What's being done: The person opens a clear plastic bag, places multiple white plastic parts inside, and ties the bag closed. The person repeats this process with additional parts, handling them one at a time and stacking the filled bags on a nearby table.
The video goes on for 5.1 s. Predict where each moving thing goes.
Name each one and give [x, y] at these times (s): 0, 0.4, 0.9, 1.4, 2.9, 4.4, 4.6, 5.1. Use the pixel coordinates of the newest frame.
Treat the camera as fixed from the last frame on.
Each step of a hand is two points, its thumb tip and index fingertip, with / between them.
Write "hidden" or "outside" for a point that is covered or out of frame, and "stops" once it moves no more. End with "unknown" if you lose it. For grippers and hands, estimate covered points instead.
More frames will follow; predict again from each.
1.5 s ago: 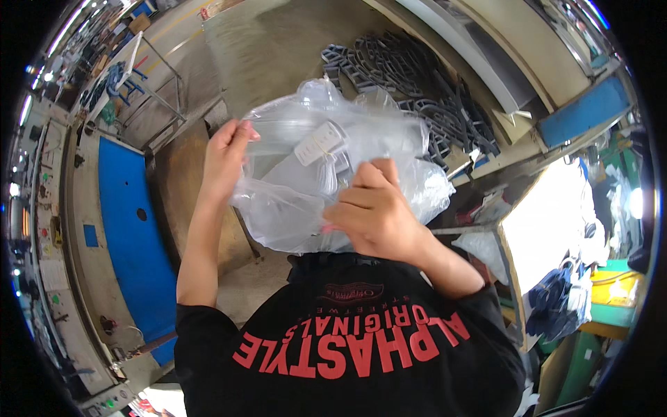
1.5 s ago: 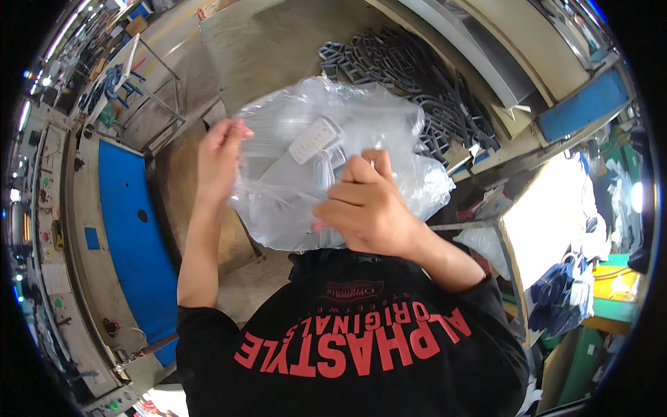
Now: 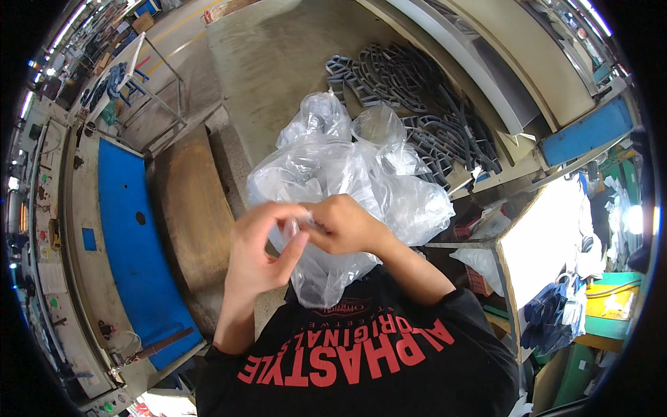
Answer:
clear plastic bag of white parts: [316, 208] [313, 207] [310, 209] [309, 207] [310, 207] [301, 209] stops
left hand: [308, 236]/[295, 219] [281, 210]/[279, 191] [304, 212]/[299, 201] [300, 204]/[309, 188] [311, 208]/[303, 200] [298, 200]/[300, 200] [315, 218]/[316, 212] [294, 206]/[279, 185]
right hand: [307, 231]/[296, 221] [371, 153]/[348, 124] [326, 217]/[312, 188] [309, 197]/[312, 188] [321, 217]/[320, 211] [321, 216]/[328, 218] [305, 209]/[313, 208] [308, 208]/[303, 206]

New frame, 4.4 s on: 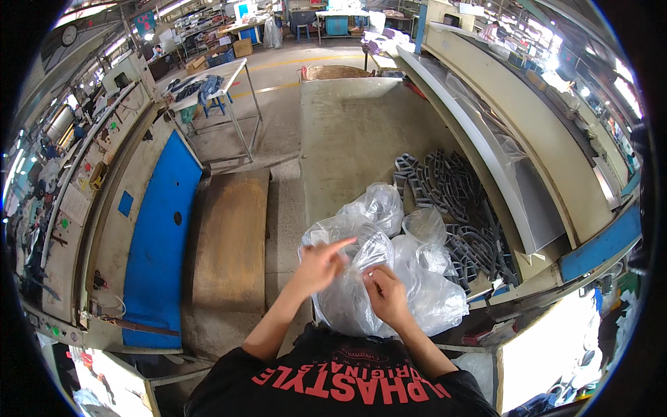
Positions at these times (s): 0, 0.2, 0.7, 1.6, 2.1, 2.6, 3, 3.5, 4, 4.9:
clear plastic bag of white parts: [347, 271] [346, 273] [345, 271] [346, 270] [346, 272] [346, 273] [345, 269] [345, 268] [338, 281] [229, 276]
left hand: [346, 263]/[347, 264] [355, 282]/[357, 277] [344, 266]/[337, 246] [342, 272]/[348, 262] [347, 273]/[348, 266] [348, 272]/[344, 265] [345, 268]/[345, 261] [349, 249]/[342, 259] [356, 286]/[335, 291] [217, 272]/[223, 272]
right hand: [362, 280]/[367, 284] [352, 271]/[359, 272] [352, 273]/[349, 269] [354, 270]/[349, 270] [353, 275]/[352, 268] [354, 275]/[356, 274] [351, 276]/[356, 276] [350, 296]/[355, 297] [384, 250]/[383, 256] [371, 246]/[382, 239]

